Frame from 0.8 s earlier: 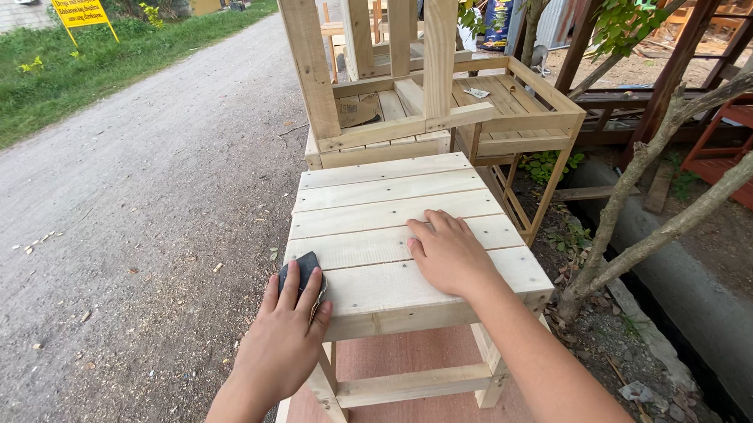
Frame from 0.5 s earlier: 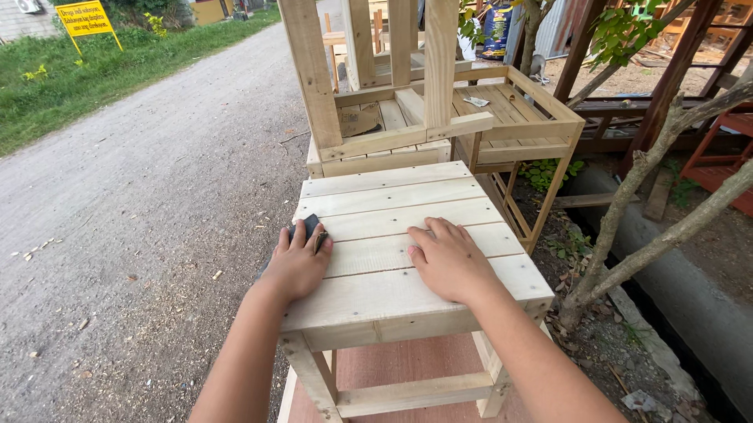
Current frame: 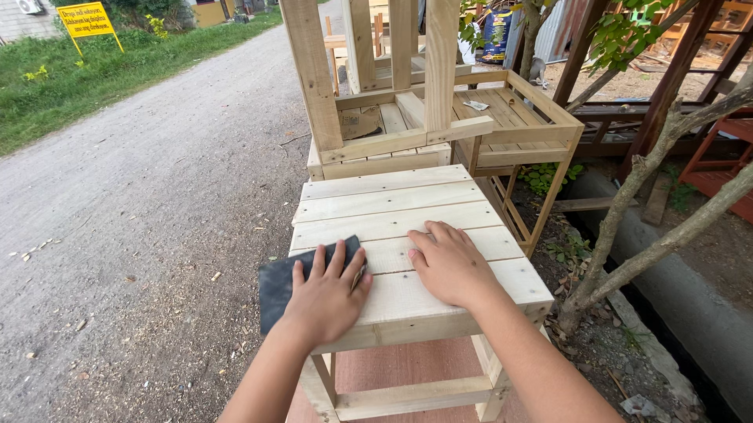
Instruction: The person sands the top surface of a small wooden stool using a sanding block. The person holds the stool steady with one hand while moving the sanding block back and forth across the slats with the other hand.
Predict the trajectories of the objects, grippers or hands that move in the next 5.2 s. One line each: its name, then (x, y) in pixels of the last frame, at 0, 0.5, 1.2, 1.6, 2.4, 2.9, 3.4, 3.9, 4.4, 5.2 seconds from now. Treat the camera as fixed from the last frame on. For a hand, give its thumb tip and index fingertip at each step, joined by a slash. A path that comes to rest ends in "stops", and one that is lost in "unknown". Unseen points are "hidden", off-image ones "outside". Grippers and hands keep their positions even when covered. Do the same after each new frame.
dark gray sandpaper sheet: (308, 280) (317, 308) (315, 296) (324, 285) (343, 304) (360, 291) (378, 267) (394, 246) (404, 263) (437, 273)
left hand: (367, 277)/(357, 248) (375, 314)/(372, 278) (372, 300)/(371, 268) (382, 292)/(376, 260) (403, 322)/(401, 284) (420, 307)/(414, 270) (436, 272)/(426, 241) (450, 245)/(440, 222) (459, 269)/(453, 242) (402, 296)/(400, 241)
right hand: (412, 251)/(413, 230) (412, 251)/(411, 231) (412, 251)/(411, 233) (414, 251)/(413, 232) (438, 253)/(424, 232) (456, 253)/(450, 231) (470, 241)/(470, 215) (471, 233)/(469, 215) (486, 225)/(481, 213) (469, 308)/(449, 271)

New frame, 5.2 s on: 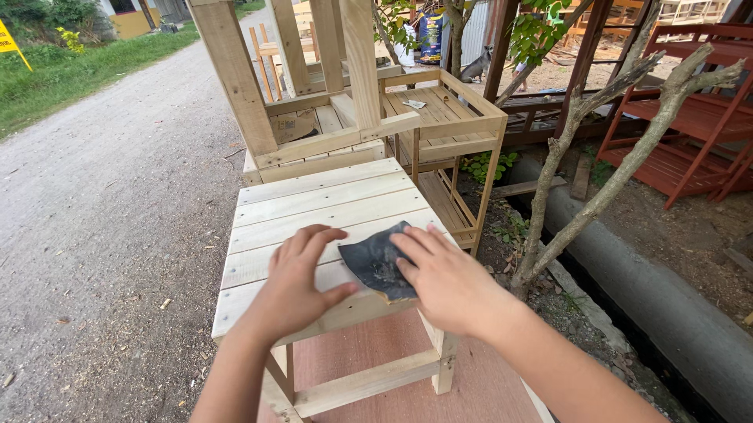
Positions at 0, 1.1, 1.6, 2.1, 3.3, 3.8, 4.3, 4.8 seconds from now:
dark gray sandpaper sheet: (382, 262) (437, 227) (416, 257) (488, 247) (444, 265) (380, 284) (370, 291) (370, 301)
left hand: (350, 289)/(343, 236) (289, 262)/(279, 246) (301, 264)/(283, 244) (366, 261)/(346, 237) (339, 273)/(346, 244) (321, 259)/(339, 251) (322, 253)/(338, 246) (332, 266)/(335, 239)
right hand: (415, 291)/(393, 259) (388, 241)/(404, 213) (366, 283)/(385, 245) (479, 257)/(483, 237) (389, 289)/(409, 251) (325, 309)/(363, 269) (314, 310)/(351, 267) (320, 320)/(346, 271)

